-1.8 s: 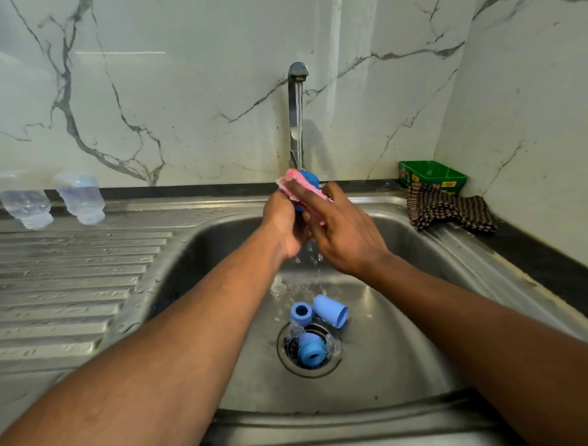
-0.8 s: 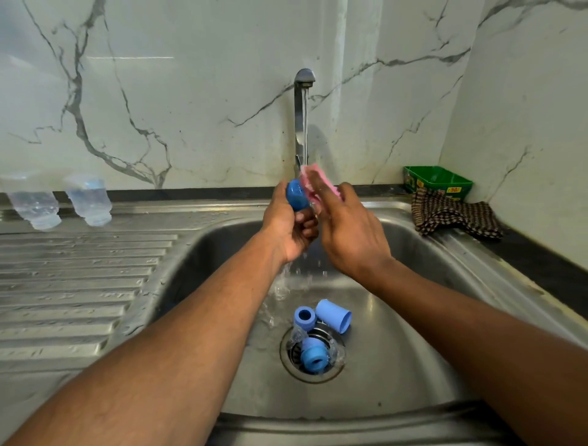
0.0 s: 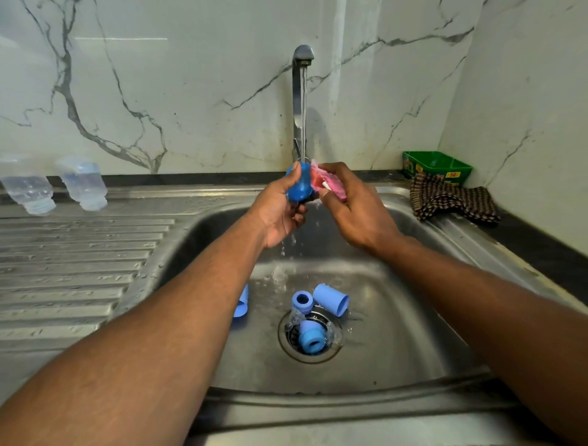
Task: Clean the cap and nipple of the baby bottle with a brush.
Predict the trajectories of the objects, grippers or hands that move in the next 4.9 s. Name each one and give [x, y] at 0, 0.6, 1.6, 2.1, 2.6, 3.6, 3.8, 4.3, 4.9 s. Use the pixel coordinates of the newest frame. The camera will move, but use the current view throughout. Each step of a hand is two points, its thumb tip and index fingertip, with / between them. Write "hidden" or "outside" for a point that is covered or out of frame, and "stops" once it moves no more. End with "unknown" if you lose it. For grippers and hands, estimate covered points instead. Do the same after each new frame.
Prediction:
pink sponge brush with white handle: [328, 183] [319, 194] [315, 203] [321, 202] [312, 201] [188, 231] [205, 223] [259, 259] [326, 278]
blue dome bottle cap: [300, 184] [296, 205] [303, 195] [308, 193] [305, 183] [135, 179] [141, 190] [142, 196] [142, 196]
left hand: [302, 166]/[315, 184] [300, 184]/[308, 195] [314, 168]/[314, 188] [315, 171]/[315, 187] [308, 157]/[313, 173] [156, 180]/[132, 169] [150, 201]/[122, 179] [236, 241]/[237, 232] [298, 325]/[298, 311]
right hand: [323, 186]/[320, 167] [313, 193]/[307, 179] [317, 203]/[309, 198] [328, 204]/[320, 200] [311, 195]/[320, 188] [207, 239]/[198, 225] [218, 232]/[216, 218] [269, 269]/[266, 249] [340, 284]/[338, 274]

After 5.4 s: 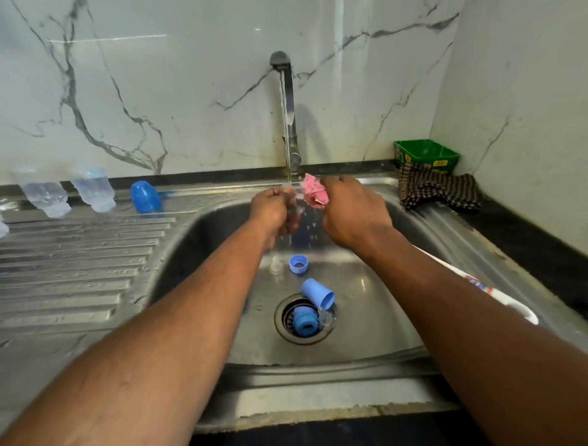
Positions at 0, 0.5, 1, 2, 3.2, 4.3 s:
pink sponge brush with white handle: [315, 191] [295, 162] [308, 174] [322, 180] [303, 187] [332, 193]
clear silicone bottle nipple: [292, 198] [280, 174] [294, 188] [298, 189] [291, 200] [312, 205]
left hand: [293, 191]/[297, 194] [277, 174]/[292, 176] [300, 178]/[306, 185] [300, 178]/[300, 189] [309, 207]/[293, 198] [314, 211]/[315, 203]
right hand: [328, 208]/[322, 182] [294, 169]/[294, 152] [301, 179]/[301, 175] [299, 170]/[314, 180] [301, 189]/[299, 174] [317, 193]/[317, 198]

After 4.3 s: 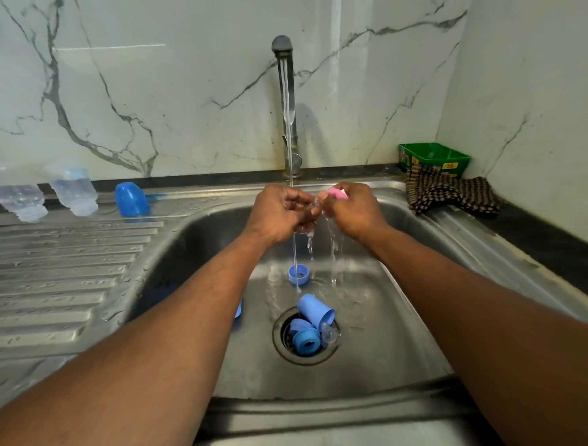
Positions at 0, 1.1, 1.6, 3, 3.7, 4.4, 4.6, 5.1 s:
pink sponge brush with white handle: [336, 194] [344, 193] [323, 188] [311, 194] [69, 248] [146, 248] [243, 267] [331, 289]
clear silicone bottle nipple: [315, 206] [317, 205] [304, 196] [289, 205] hidden hidden [50, 237] [50, 237]
left hand: [317, 214]/[318, 205] [310, 201]/[318, 205] [308, 202]/[307, 196] [285, 210]/[291, 210] [30, 202]/[27, 201] [97, 219]/[83, 210] [206, 274]/[206, 268] [322, 331]/[311, 313]
right hand: [319, 194]/[320, 200] [314, 189]/[333, 205] [307, 196]/[320, 183] [279, 199]/[302, 196] [67, 260]/[65, 231] [152, 260]/[141, 234] [258, 271]/[239, 256] [334, 294]/[344, 295]

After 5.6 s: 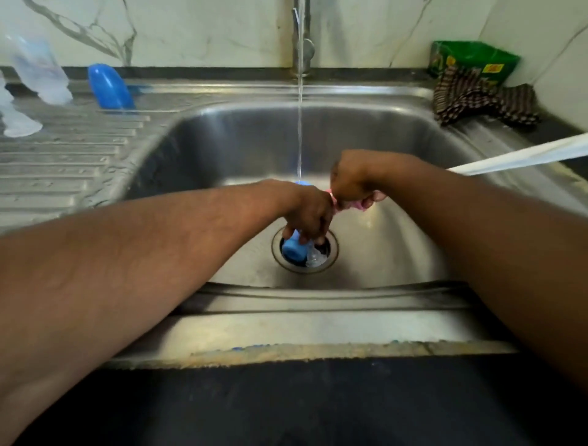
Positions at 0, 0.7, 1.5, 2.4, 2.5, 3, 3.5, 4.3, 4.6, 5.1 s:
pink sponge brush with white handle: [349, 203] [333, 177] [328, 28] [329, 94] [325, 80] [313, 89] [294, 73] [315, 89] [320, 98] [315, 101]
clear silicone bottle nipple: [315, 257] [303, 183] [286, 76] [311, 95] [305, 87] [291, 85] [266, 95] [292, 89] [296, 96] [292, 100]
left hand: [314, 239]/[316, 237] [294, 208]/[277, 185] [283, 82]/[291, 85] [305, 105]/[304, 102] [303, 101]/[299, 97] [286, 101]/[290, 96] [266, 99]/[267, 97] [290, 96]/[290, 89] [301, 105]/[298, 102] [299, 106]/[286, 90]
right hand: [337, 207]/[348, 209] [334, 186]/[340, 177] [334, 44]/outside [330, 96]/[337, 91] [328, 80]/[328, 71] [288, 98]/[299, 77] [261, 81]/[296, 67] [305, 87]/[301, 72] [299, 96]/[301, 103] [292, 99]/[300, 101]

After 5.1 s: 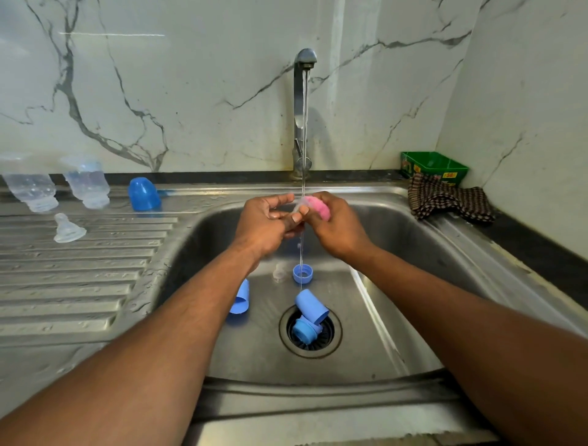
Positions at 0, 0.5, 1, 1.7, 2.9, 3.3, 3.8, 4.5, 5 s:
pink sponge brush with white handle: [316, 207] [320, 204] [311, 201] [296, 195] [320, 188] [315, 189] [311, 193] [305, 211] [296, 207]
clear silicone bottle nipple: [299, 209] [296, 214] [296, 214] [283, 204] [298, 210] [292, 213] [296, 208] [278, 196] [266, 190]
left hand: [304, 213]/[292, 197] [293, 200]/[307, 209] [296, 206]/[296, 213] [282, 199]/[285, 204] [289, 200]/[298, 212] [284, 200]/[290, 214] [285, 197]/[292, 207] [267, 188]/[272, 194] [254, 184]/[258, 191]
right hand: [298, 206]/[303, 206] [302, 206]/[303, 207] [297, 201]/[299, 202] [291, 199]/[293, 185] [308, 191]/[305, 185] [305, 192]/[296, 191] [305, 192]/[298, 190] [299, 210]/[294, 212] [296, 201]/[294, 214]

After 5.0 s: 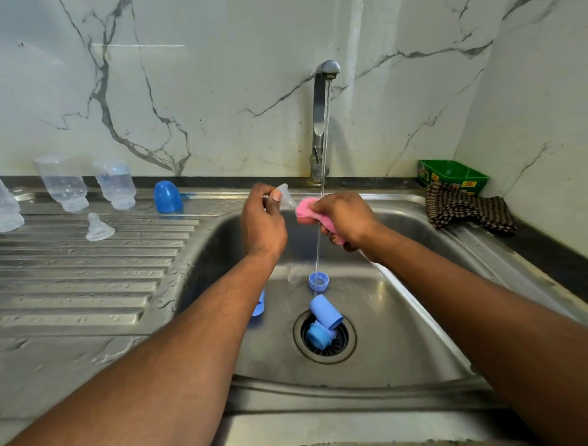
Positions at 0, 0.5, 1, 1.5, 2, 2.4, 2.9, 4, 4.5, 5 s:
pink sponge brush with white handle: [314, 212] [324, 212] [325, 196] [323, 202] [337, 189] [333, 201] [374, 190] [363, 197] [311, 218] [187, 227]
clear silicone bottle nipple: [285, 196] [299, 200] [313, 213] [304, 203] [314, 195] [313, 199] [314, 195] [334, 200] [289, 200] hidden
left hand: [273, 190]/[277, 196] [287, 193]/[293, 201] [309, 199]/[306, 200] [306, 186]/[303, 204] [306, 192]/[315, 202] [310, 194]/[318, 207] [316, 197]/[309, 185] [323, 181]/[338, 205] [300, 223]/[303, 201] [152, 196]/[148, 190]
right hand: [314, 207]/[311, 220] [322, 201]/[317, 211] [316, 196]/[314, 192] [299, 211]/[307, 206] [307, 196]/[331, 186] [319, 199]/[323, 194] [357, 193]/[371, 183] [352, 200]/[361, 195] [305, 232]/[303, 215] [191, 235]/[185, 221]

